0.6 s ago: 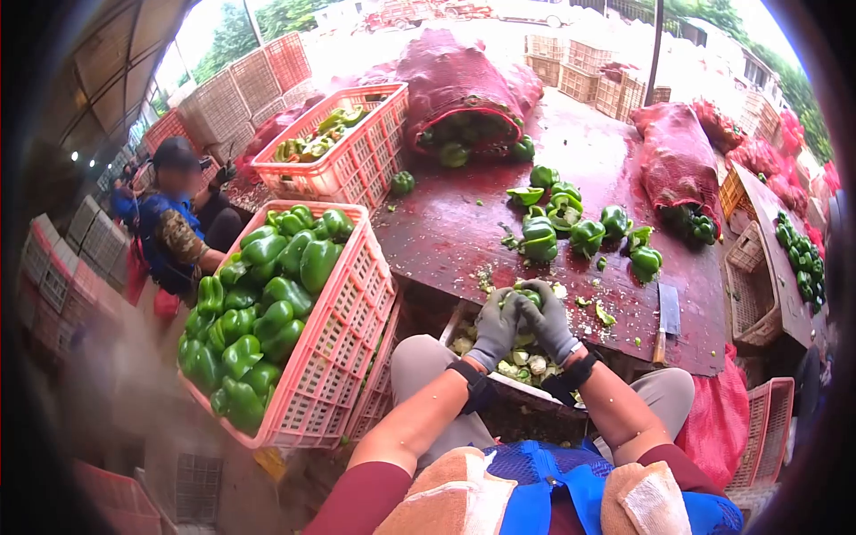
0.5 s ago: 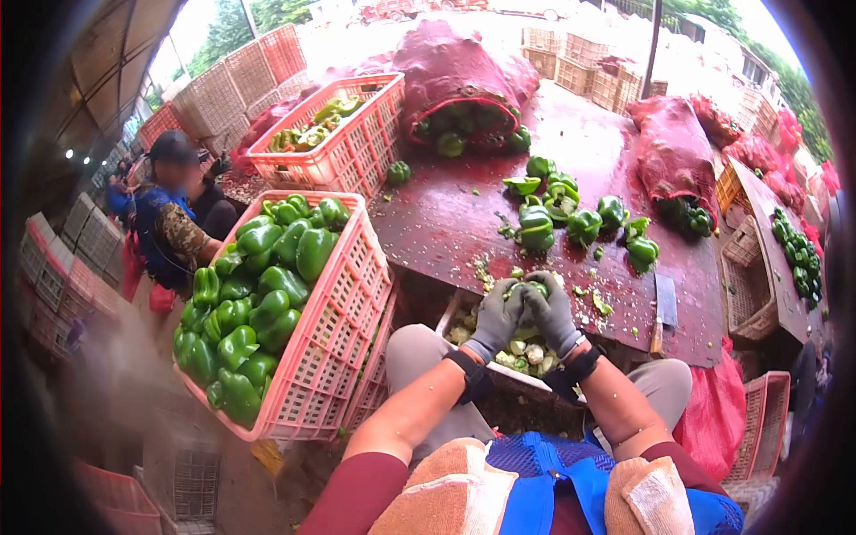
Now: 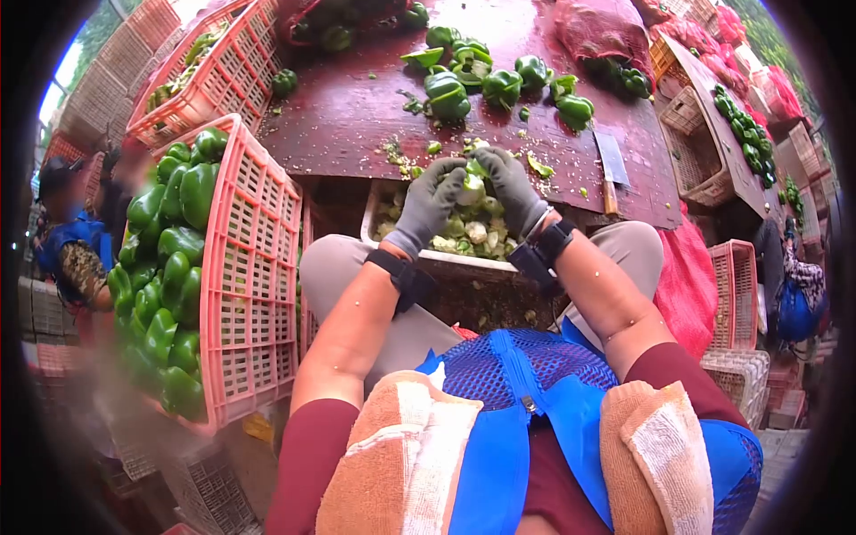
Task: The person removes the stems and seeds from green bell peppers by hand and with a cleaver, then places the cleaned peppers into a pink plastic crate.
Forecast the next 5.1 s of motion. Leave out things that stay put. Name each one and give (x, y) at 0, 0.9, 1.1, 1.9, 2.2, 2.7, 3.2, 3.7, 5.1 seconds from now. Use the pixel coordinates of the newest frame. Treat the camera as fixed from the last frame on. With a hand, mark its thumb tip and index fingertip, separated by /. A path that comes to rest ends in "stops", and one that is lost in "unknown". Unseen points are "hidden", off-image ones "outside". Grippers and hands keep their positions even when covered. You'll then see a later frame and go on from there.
green bell pepper: (472, 178) (455, 158) (470, 150) (186, 99) (127, 134) (143, 190) hidden hidden hidden
green bell pepper: (445, 96) (445, 96) (445, 96) (445, 96) (445, 96) (445, 96) (445, 96) (437, 85) (462, 117)
left hand: (461, 174)/(464, 166) (468, 192)/(453, 168) (473, 186)/(463, 163) (426, 193)/(415, 159) (424, 200)/(419, 175) (410, 212)/(404, 184) unknown
right hand: (481, 153)/(470, 155) (465, 177)/(476, 149) (481, 173)/(477, 148) (189, 94)/(188, 78) (133, 120)/(124, 110) (154, 179)/(147, 181) unknown

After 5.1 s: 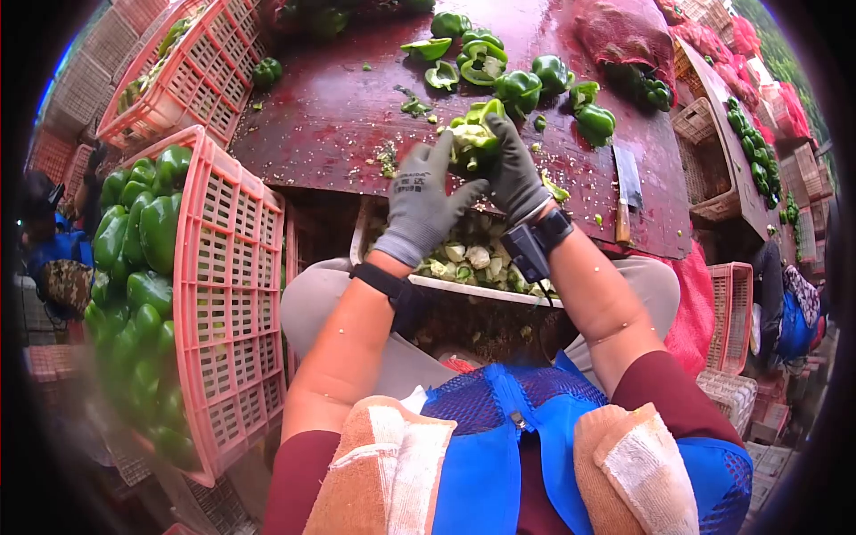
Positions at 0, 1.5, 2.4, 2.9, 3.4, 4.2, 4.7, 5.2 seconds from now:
green bell pepper: (475, 135) (415, 169) (394, 218) (447, 210) (283, 205) hidden hidden hidden
green bell pepper: (518, 91) (518, 91) (518, 91) (518, 91) (518, 91) (518, 91) (509, 96) (483, 141)
left hand: (475, 173)/(450, 128) (391, 155)/(409, 138) (190, 320)/(135, 234) (450, 274)/(445, 236) (359, 240)/(352, 232) (390, 184)/(396, 175) (462, 168)/(453, 148) (479, 184)/(478, 135)
right hand: (490, 119)/(478, 114) (444, 196)/(421, 174) (399, 241)/(380, 216) (451, 245)/(436, 200) (283, 233)/(240, 188) (214, 290)/(160, 257) (493, 104)/(510, 79) (490, 134)/(482, 132)

